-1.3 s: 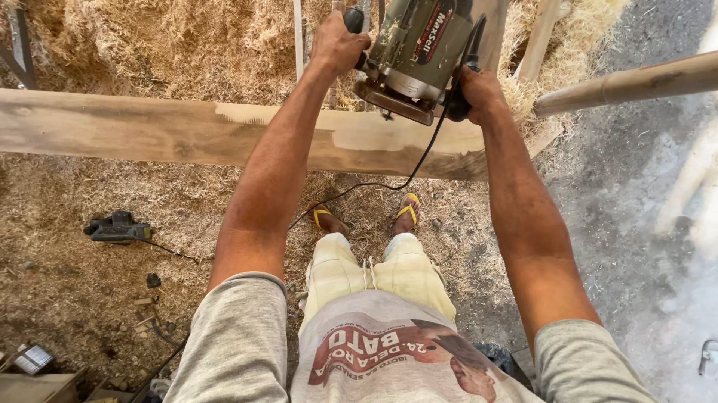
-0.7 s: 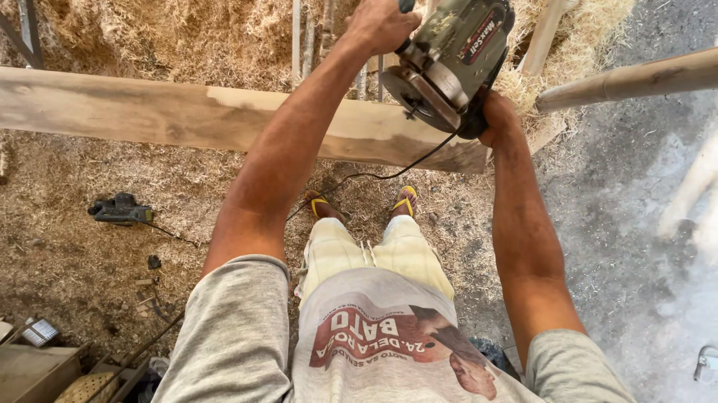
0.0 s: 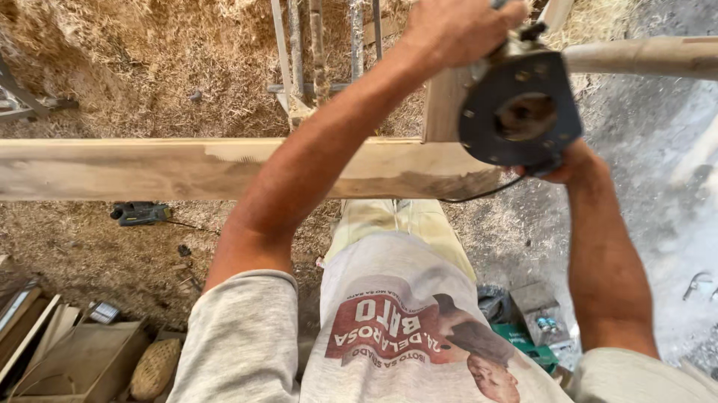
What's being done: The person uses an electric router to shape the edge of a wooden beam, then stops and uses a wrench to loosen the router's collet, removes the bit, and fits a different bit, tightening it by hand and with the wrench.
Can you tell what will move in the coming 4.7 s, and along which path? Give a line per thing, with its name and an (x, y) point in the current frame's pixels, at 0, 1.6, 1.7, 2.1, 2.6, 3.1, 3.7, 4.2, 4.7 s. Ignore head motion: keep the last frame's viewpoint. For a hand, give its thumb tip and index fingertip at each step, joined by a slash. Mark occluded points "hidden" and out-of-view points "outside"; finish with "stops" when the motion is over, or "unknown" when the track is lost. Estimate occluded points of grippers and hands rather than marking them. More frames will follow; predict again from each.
electric router with round black base: (518, 98) (513, 64) (506, 61) (494, 46) (505, 48) (513, 63) (486, 26) (475, 41) (478, 97)
right hand: (538, 120)/(501, 129) (498, 110)/(461, 131) (481, 108)/(452, 126) (464, 94)/(436, 110) (531, 72)/(555, 37) (594, 46)/(560, 35) (542, 11)/(530, 5) outside (501, 40)/(508, 30)

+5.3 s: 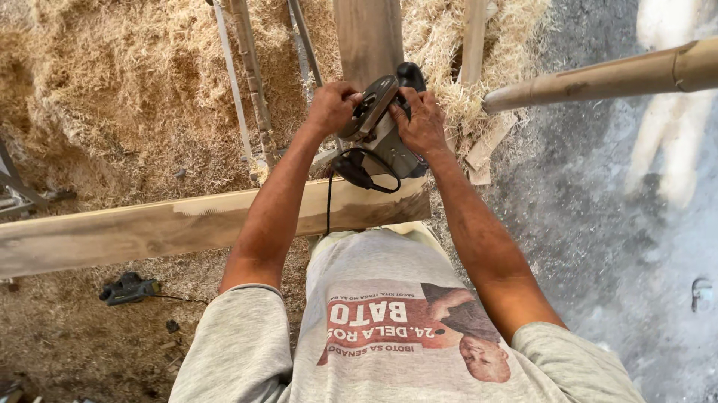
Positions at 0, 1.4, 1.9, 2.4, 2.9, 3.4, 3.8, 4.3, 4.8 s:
left hand: (361, 96)/(358, 95) (332, 99)/(327, 107) (333, 169)/(328, 169) (266, 296)/(274, 295) outside outside outside outside outside
right hand: (392, 108)/(401, 91) (416, 102)/(420, 79) (349, 151)/(350, 146) (270, 299)/(266, 296) outside outside outside outside outside

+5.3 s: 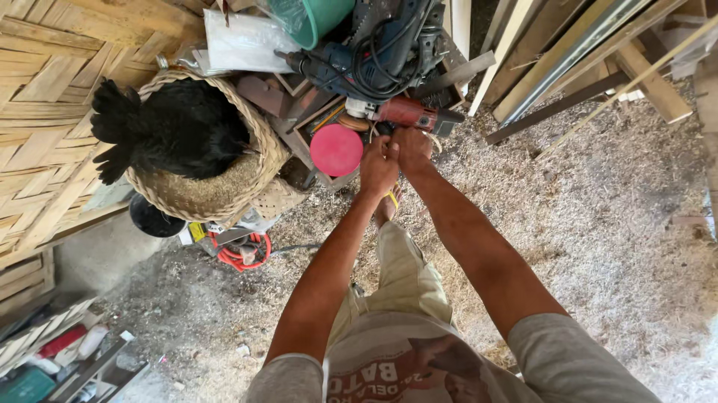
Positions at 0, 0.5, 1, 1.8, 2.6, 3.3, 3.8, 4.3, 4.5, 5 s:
small metal open-end wrench: hidden hidden (431, 149) outside outside outside outside outside outside outside
left hand: (396, 140)/(389, 134) (389, 133)/(383, 130) (403, 151)/(398, 146) outside outside outside outside outside outside outside
right hand: (393, 143)/(401, 137) (399, 129)/(404, 129) (439, 163)/(452, 162) outside outside outside outside outside outside outside

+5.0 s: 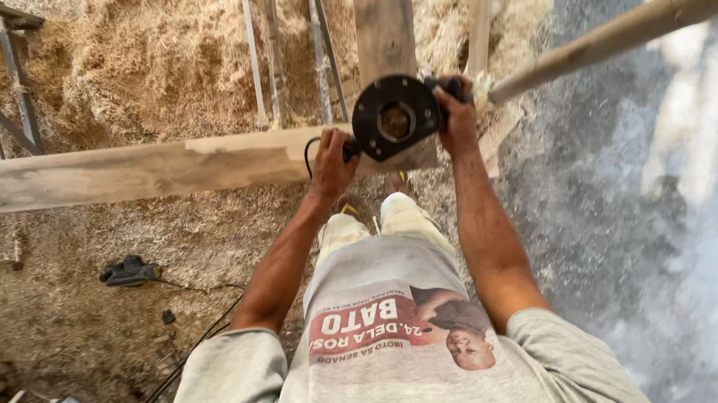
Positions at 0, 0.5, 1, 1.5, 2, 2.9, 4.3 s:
electric router with round black base: (396, 116) (392, 112) (395, 131) (376, 127) (380, 127) (387, 127) (390, 132)
small metal open-end wrench: (444, 58) (466, 103) (453, 142) (423, 129) (414, 154) hidden hidden
left hand: (355, 154)/(347, 140) (334, 139)/(308, 113) (380, 121)/(357, 101) (371, 94)/(365, 75) (361, 95)/(353, 91) (370, 115)/(357, 92) (371, 114)/(358, 90)
right hand: (436, 88)/(447, 76) (440, 115)/(457, 112) (437, 151)/(432, 151) (411, 131)/(404, 141) (396, 162)/(391, 159) (402, 151)/(398, 161) (400, 153)/(400, 163)

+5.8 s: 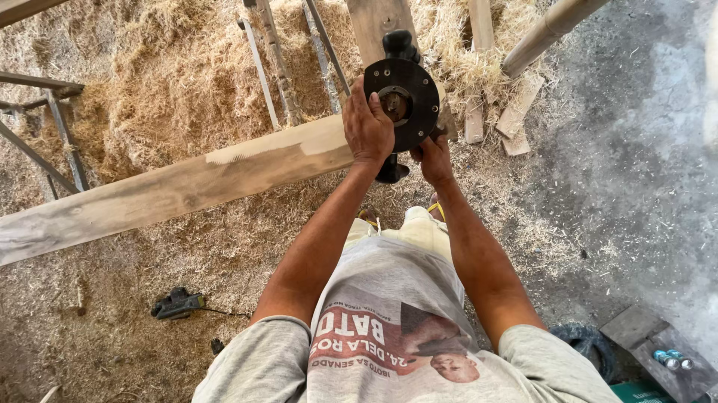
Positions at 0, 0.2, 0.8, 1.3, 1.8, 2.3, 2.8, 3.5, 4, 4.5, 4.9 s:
electric router with round black base: (399, 105) (398, 104) (398, 102) (403, 101) (403, 101) (400, 94) (397, 94) (399, 94) (403, 84) (405, 87) (408, 94)
small metal open-end wrench: hidden hidden hidden hidden (436, 133) hidden hidden (423, 138) (428, 130) (444, 122) (461, 125)
left hand: (373, 93)/(361, 74) (372, 93)/(360, 74) (373, 89)/(360, 72) (378, 86)/(367, 73) (378, 86)/(368, 75) (375, 80)/(363, 67) (373, 78)/(362, 66) (375, 79)/(367, 67) (376, 73)/(368, 65) (377, 49)/(365, 34) (362, 63)/(363, 49)
right hand: (415, 125)/(412, 139) (415, 129)/(411, 140) (416, 131)/(411, 140) (415, 125)/(410, 140) (414, 131)/(416, 127) (410, 125)/(408, 113) (406, 133)/(404, 123) (410, 130)/(406, 124) (413, 118)/(406, 137) (429, 122)/(423, 134) (456, 139)/(450, 128)

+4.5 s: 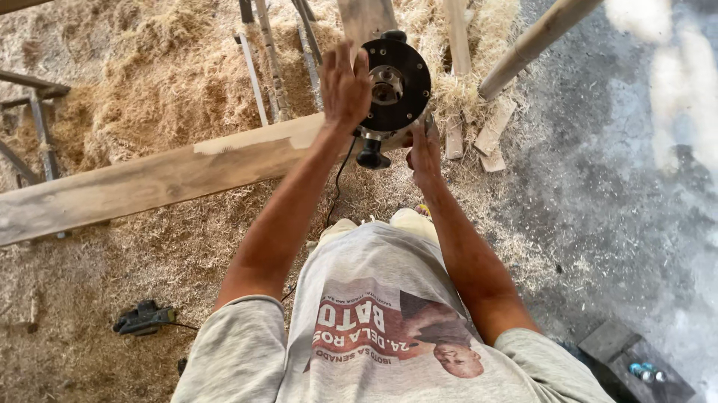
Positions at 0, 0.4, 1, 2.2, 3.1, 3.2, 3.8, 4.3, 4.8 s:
electric router with round black base: (390, 87) (393, 95) (395, 101) (394, 119) (397, 116) (397, 117) (398, 122) (407, 125) (405, 120)
small metal open-end wrench: (426, 123) (442, 126) hidden hidden hidden hidden hidden hidden hidden
left hand: (366, 49)/(356, 37) (351, 64)/(353, 52) (373, 110)/(372, 100) (367, 126)/(385, 112) (382, 120)/(393, 107) (383, 119)/(393, 109) (380, 126)/(390, 111) (392, 120)/(404, 93) (387, 126)/(400, 110)
right hand: (412, 122)/(407, 134) (437, 138)/(431, 129) (417, 141)/(415, 135) (397, 147)/(389, 158) (416, 143)/(418, 152) (417, 145)/(423, 155) (424, 97)/(418, 131) (430, 115)/(434, 129) (446, 121)/(441, 140)

